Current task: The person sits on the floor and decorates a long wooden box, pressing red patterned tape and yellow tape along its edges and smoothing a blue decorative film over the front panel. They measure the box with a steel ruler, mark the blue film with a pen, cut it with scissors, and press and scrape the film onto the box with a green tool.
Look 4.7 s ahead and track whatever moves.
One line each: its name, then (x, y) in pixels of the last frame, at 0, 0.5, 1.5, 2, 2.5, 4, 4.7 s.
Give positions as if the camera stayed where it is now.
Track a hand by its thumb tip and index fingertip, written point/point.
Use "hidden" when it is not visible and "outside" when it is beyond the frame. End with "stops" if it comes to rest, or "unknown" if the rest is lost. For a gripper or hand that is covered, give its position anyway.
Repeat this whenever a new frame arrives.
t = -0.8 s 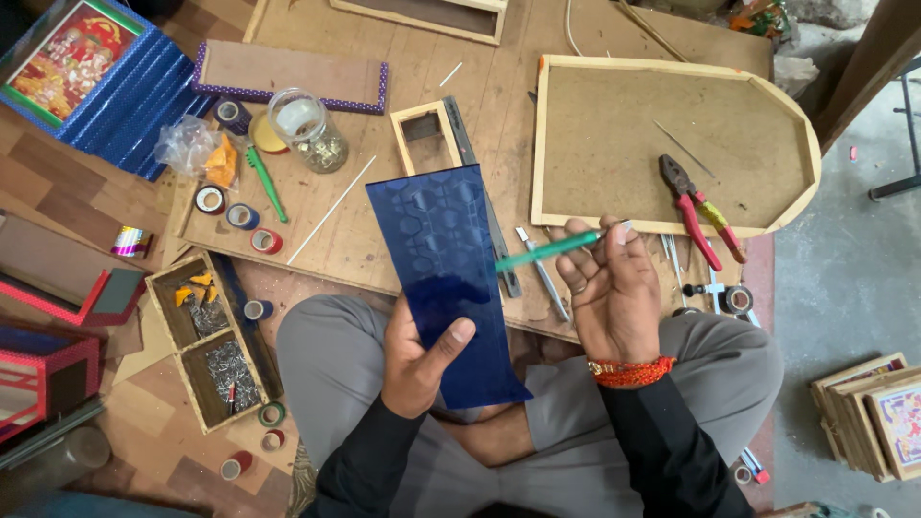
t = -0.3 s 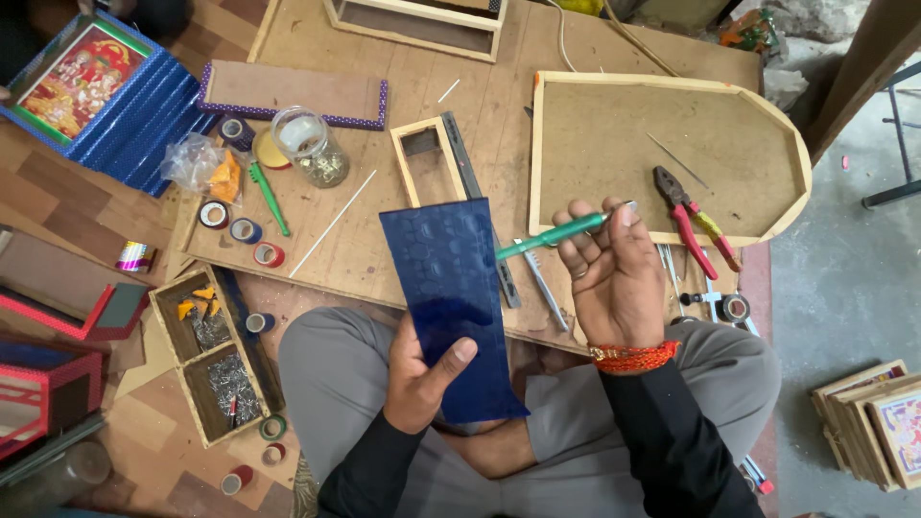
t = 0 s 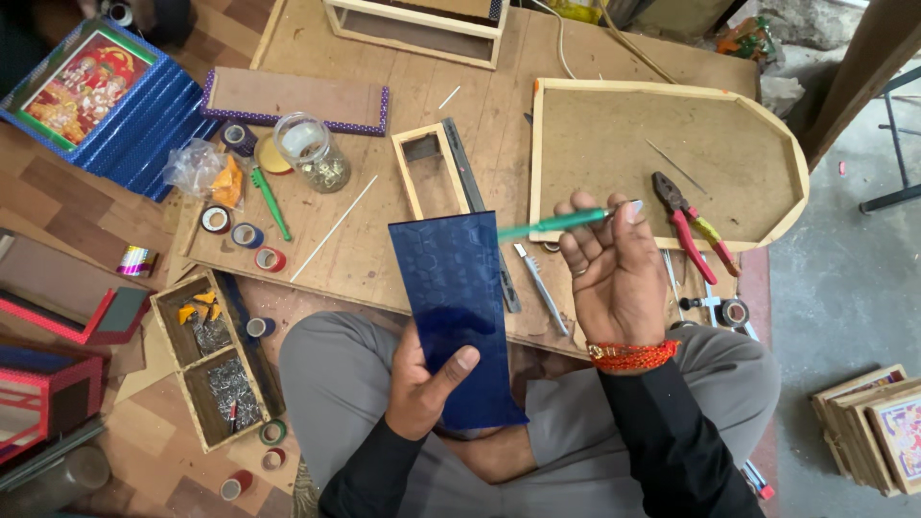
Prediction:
green pen-shaped glass cutter: (566, 222) (570, 218) (565, 247) (565, 257) (572, 248) (567, 254) (561, 296)
right hand: (632, 211)/(611, 204) (636, 204)/(617, 197) (633, 228)/(614, 222) (629, 237)/(609, 232) (632, 232)/(612, 226) (632, 241)/(616, 236) (617, 289)/(602, 283)

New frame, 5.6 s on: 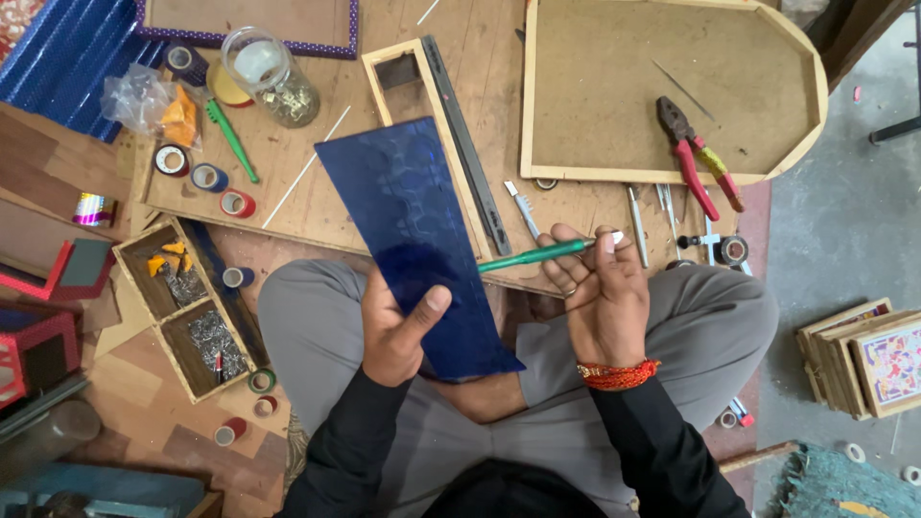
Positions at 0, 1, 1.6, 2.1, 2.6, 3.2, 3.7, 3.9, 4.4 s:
blue patterned glossy panel: (416, 252) (384, 228) (406, 211) (447, 138) (485, 178) (385, 160) (386, 173) (379, 179) (431, 168)
green pen-shaped glass cutter: (547, 253) (543, 292) (591, 243) (577, 239) stops
thin blue offcut strip: hidden hidden hidden hidden hidden (576, 132) outside hidden hidden
left hand: (442, 290)/(425, 246) (416, 278)/(391, 227) (426, 242)/(399, 199) (487, 185)/(470, 143) (535, 253)/(525, 208) (438, 249)/(423, 214) (424, 253)/(417, 231) (409, 253)/(410, 233) (421, 225)/(423, 198)
right hand: (612, 242)/(597, 236) (601, 265)/(587, 263) (620, 213)/(626, 184) unknown

